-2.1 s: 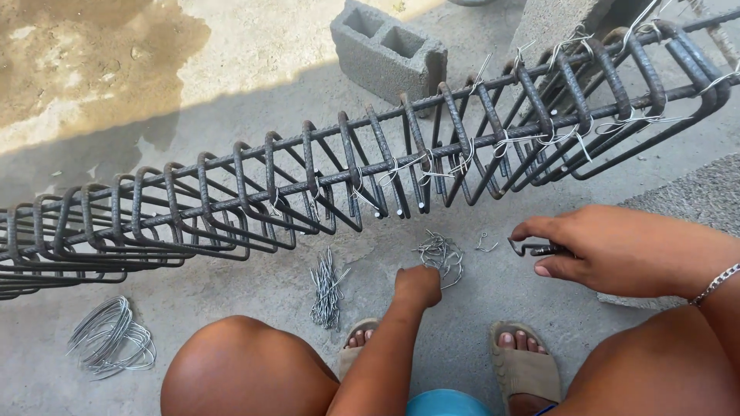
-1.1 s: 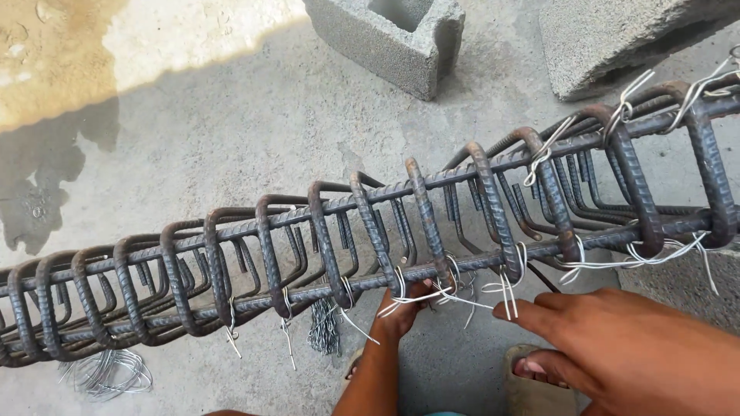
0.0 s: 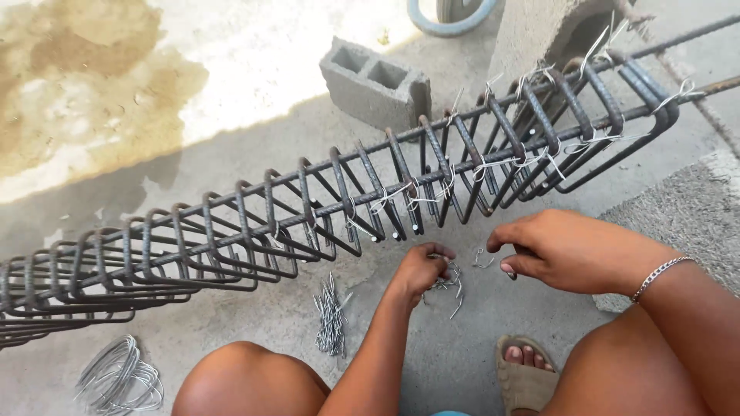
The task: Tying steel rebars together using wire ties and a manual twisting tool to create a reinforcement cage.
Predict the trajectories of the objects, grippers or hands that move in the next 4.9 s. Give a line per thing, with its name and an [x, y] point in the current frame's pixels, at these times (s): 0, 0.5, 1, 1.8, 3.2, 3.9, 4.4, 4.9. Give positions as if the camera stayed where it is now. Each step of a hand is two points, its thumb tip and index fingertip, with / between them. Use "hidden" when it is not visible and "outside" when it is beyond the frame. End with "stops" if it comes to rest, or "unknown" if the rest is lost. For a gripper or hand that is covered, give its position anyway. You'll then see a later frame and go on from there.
steel hook twisting tool: [517, 257] [504, 215] hidden hidden hidden hidden [540, 152] [524, 140]
short silver tie wire: [439, 260] [472, 186] [474, 193] [470, 190] [411, 136] [426, 127] [431, 128] [432, 118]
left hand: [443, 264]/[452, 259] [463, 183]/[470, 168] [473, 199]/[478, 201] [472, 207]/[456, 207] [405, 142]/[403, 139] [421, 134]/[420, 137] [417, 134]/[419, 136] [419, 132]/[421, 129]
right hand: [514, 267]/[499, 255] [479, 238]/[472, 212] [491, 217]/[491, 215] [490, 176]/[487, 200] [464, 227]/[489, 234] [506, 189]/[506, 211] [640, 105]/[616, 131] [624, 91]/[600, 110]

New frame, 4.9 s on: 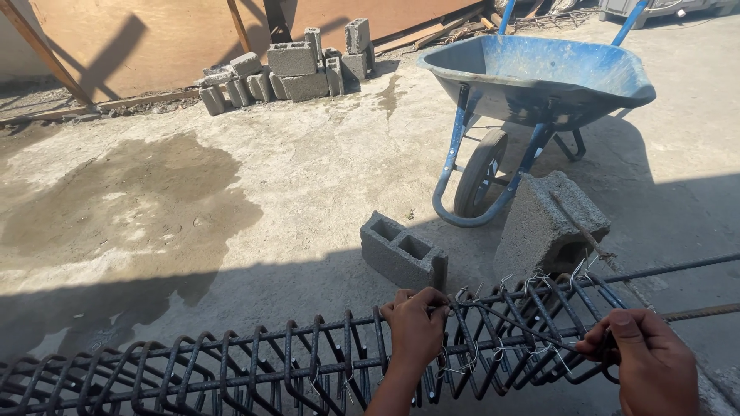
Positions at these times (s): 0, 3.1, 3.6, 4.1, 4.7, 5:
steel hook twisting tool: [541, 336] hidden hidden hidden outside outside
short silver tie wire: [459, 300] [480, 301] [470, 302] stops
left hand: [446, 309]/[448, 306] [467, 304]/[472, 304] [457, 271]/[468, 254] [427, 358]/[437, 352] [419, 388]/[423, 376] [417, 380]/[422, 368]

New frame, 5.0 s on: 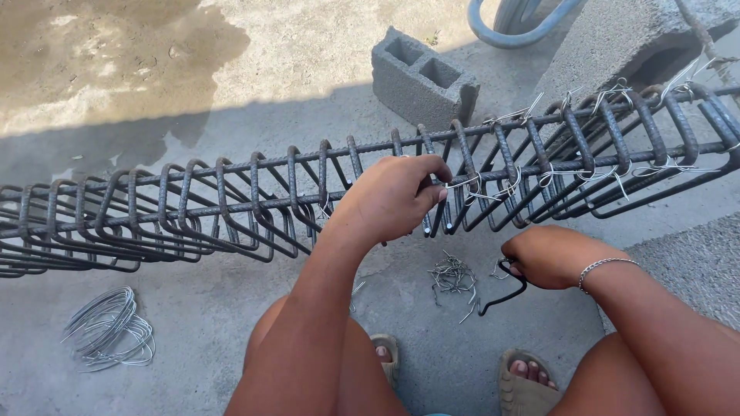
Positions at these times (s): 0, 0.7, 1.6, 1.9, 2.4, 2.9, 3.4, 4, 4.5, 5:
steel hook twisting tool: [513, 289] [466, 306] [466, 324] [463, 328] [475, 341] [459, 297] [465, 317] [464, 322] [464, 322] [463, 306]
right hand: [517, 270]/[525, 274] [486, 313]/[491, 312] [487, 333]/[491, 328] [481, 330]/[486, 327] [486, 338]/[492, 334] [477, 325]/[484, 321] [481, 328]/[487, 325] [482, 332]/[486, 328] [480, 330]/[485, 326] [468, 321]/[492, 312]

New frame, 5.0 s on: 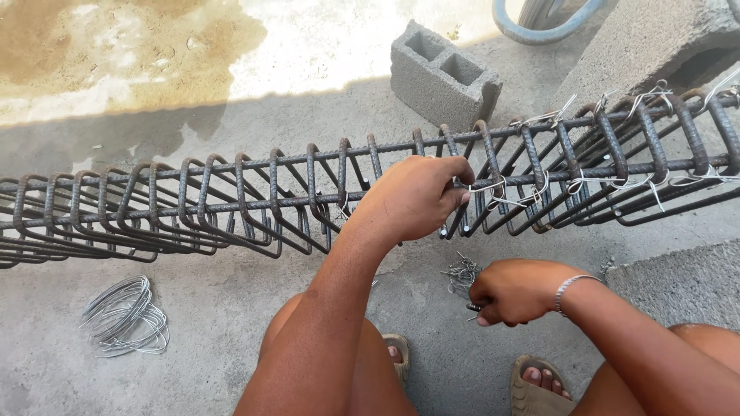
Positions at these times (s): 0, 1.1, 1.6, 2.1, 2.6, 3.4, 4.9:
steel hook twisting tool: [475, 307] [724, 217] outside outside outside [705, 151] [704, 72]
short silver tie wire: hidden [550, 215] [598, 186] [634, 255] [638, 271] [460, 142] [424, 136]
left hand: [461, 197]/[464, 190] [554, 244]/[569, 235] [543, 167]/[579, 188] [604, 258]/[643, 275] [617, 290]/[625, 313] [460, 155]/[452, 142] [424, 147]/[437, 144]
right hand: [480, 323]/[505, 314] outside outside outside outside outside outside

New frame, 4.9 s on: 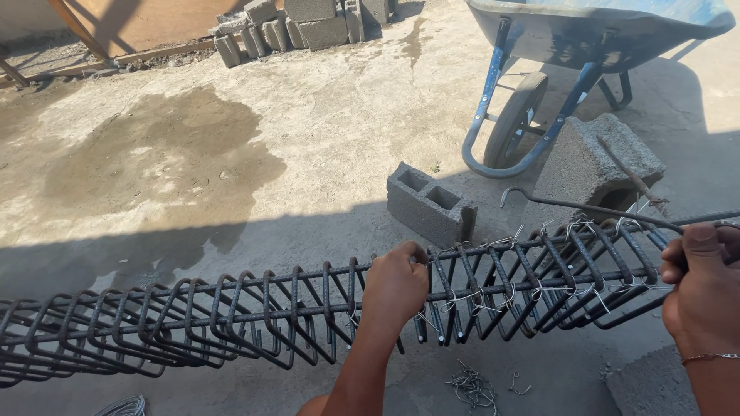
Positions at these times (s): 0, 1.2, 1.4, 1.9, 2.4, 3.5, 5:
steel hook twisting tool: [619, 213] [619, 220] [605, 223] [577, 225] [519, 275] [520, 277] [547, 224]
short silver tie wire: [414, 261] [443, 257] [450, 258] [450, 252] [448, 251] [451, 255] [464, 242]
left hand: [414, 271]/[425, 267] [446, 257]/[446, 265] [449, 260]/[446, 261] [447, 254]/[441, 257] [443, 256]/[442, 254] [445, 263]/[443, 263] [458, 274]/[457, 273]
right hand: [700, 225]/[698, 232] [694, 231]/[693, 232] [678, 232]/[673, 233] [632, 238]/[627, 236] [558, 295]/[536, 277] [562, 298]/[542, 276] [587, 229]/[578, 223]

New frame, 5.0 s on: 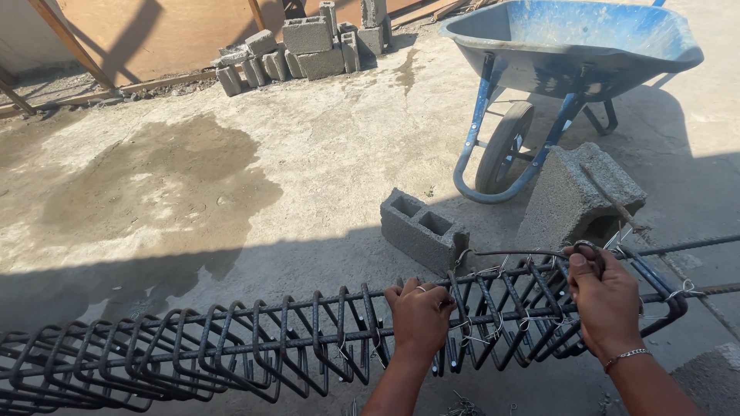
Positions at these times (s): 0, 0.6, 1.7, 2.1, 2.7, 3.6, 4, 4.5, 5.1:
steel hook twisting tool: [538, 253] [546, 269] [508, 316] [502, 324] [492, 336] [517, 308] [509, 322] [519, 334] [528, 346]
short silver tie wire: [457, 270] [451, 284] [456, 276] [452, 263] [453, 262] [458, 269] [456, 267] [458, 269] [464, 263]
left hand: [451, 303]/[450, 303] [450, 302]/[443, 302] [449, 286]/[446, 276] [457, 264]/[449, 254] [458, 260]/[457, 251] [456, 262]/[458, 253] [453, 261]/[457, 252] [456, 257]/[458, 266] [461, 259]/[460, 263]
right hand: [577, 258]/[568, 252] [591, 295]/[582, 282] [519, 373]/[532, 373] unknown

